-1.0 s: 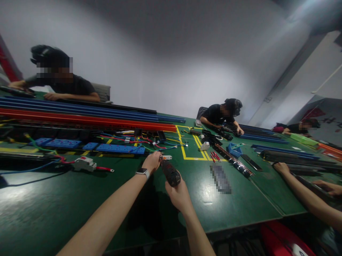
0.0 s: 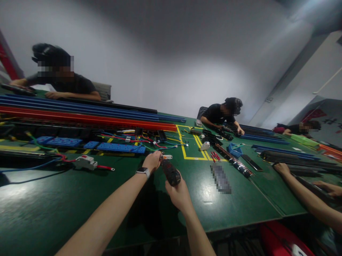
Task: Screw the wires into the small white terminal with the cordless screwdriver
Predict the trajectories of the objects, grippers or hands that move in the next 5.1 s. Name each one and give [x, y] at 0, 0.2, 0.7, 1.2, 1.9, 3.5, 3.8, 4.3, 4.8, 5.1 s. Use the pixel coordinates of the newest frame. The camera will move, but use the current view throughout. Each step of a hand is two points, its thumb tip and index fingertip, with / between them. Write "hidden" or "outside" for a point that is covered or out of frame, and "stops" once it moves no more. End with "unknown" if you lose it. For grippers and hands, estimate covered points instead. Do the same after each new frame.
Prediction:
black cordless screwdriver: [171, 173] [171, 173] [171, 172] [171, 173] [187, 162] [186, 152] stops
short red wire: hidden hidden hidden hidden hidden hidden [184, 145] [173, 153] stops
right hand: [169, 182]/[170, 169] [169, 182]/[170, 169] [168, 181]/[170, 168] [168, 181]/[170, 169] [188, 168]/[192, 158] [209, 153]/[210, 152] [188, 149]/[186, 145] [176, 155]/[171, 152] [177, 157]/[172, 153] [179, 159]/[174, 154]

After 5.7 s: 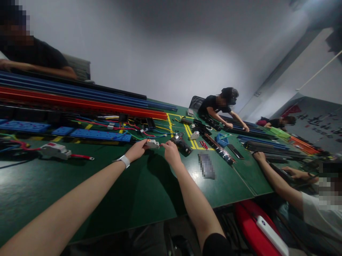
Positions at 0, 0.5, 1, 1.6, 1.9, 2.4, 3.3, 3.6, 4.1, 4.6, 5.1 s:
black cordless screwdriver: [182, 146] [182, 146] [182, 146] [177, 140] [176, 141] [185, 144] hidden hidden [168, 165] stops
right hand: [167, 148]/[161, 144] [164, 148]/[160, 147] [165, 148]/[163, 143] [177, 146]/[184, 139] [179, 146]/[183, 138] [180, 147]/[181, 144] unknown

